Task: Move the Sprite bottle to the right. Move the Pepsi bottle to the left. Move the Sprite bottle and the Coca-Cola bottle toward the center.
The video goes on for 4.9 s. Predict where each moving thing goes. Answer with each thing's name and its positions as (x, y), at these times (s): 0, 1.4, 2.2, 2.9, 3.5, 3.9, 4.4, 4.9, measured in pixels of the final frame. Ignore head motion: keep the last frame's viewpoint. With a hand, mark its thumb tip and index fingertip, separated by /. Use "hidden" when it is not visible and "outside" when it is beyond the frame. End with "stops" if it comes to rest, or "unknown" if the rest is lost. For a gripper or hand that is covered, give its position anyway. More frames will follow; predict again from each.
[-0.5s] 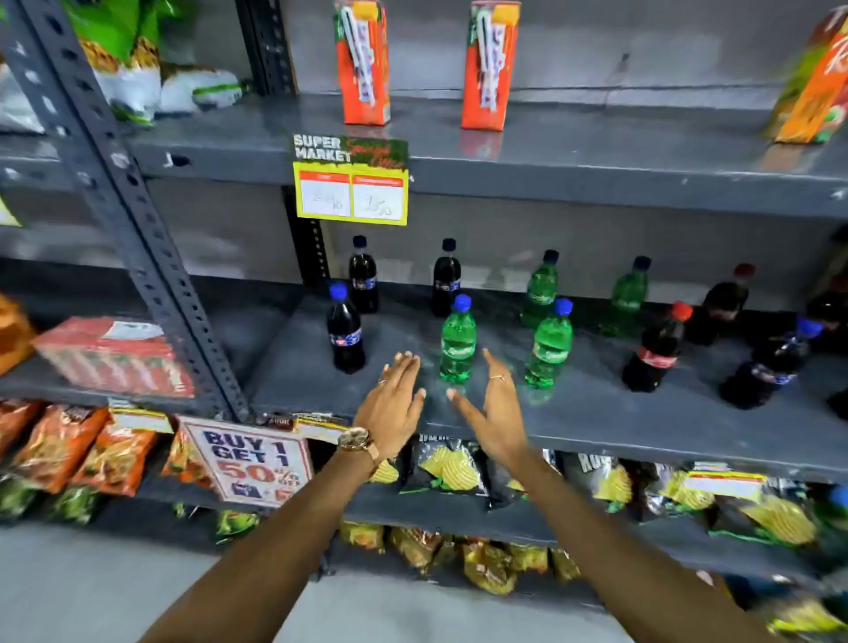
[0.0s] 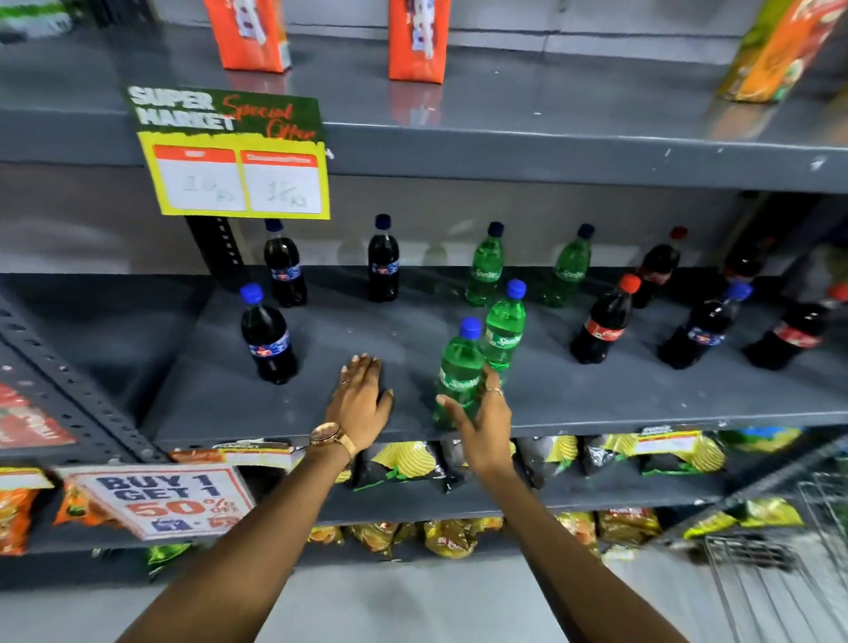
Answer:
green Sprite bottle: (460, 374) (504, 331) stops
Pepsi bottle with blue cap: (702, 329) (702, 345) (400, 332) stops
green Sprite bottle: (504, 329) (504, 329) (504, 329) (504, 329) (504, 329) (549, 333) (600, 334) (594, 334)
Coca-Cola bottle with red cap: (604, 322) (604, 322) (604, 322) (604, 322) (604, 322) (647, 338) (713, 331) (707, 330)
left hand: (387, 389)/(374, 357) (415, 369)/(396, 343) (373, 374)/(356, 345) (372, 374)/(354, 344) (590, 379)/(551, 346) (579, 359)/(542, 349) (629, 360)/(599, 351) (626, 359)/(594, 351)
right hand: (440, 398)/(468, 367) (661, 368)/(684, 358) (381, 364)/(402, 340) (373, 367)/(400, 337) (595, 368)/(629, 340) (620, 366)/(636, 346) (681, 356)/(698, 337) (682, 359)/(694, 341)

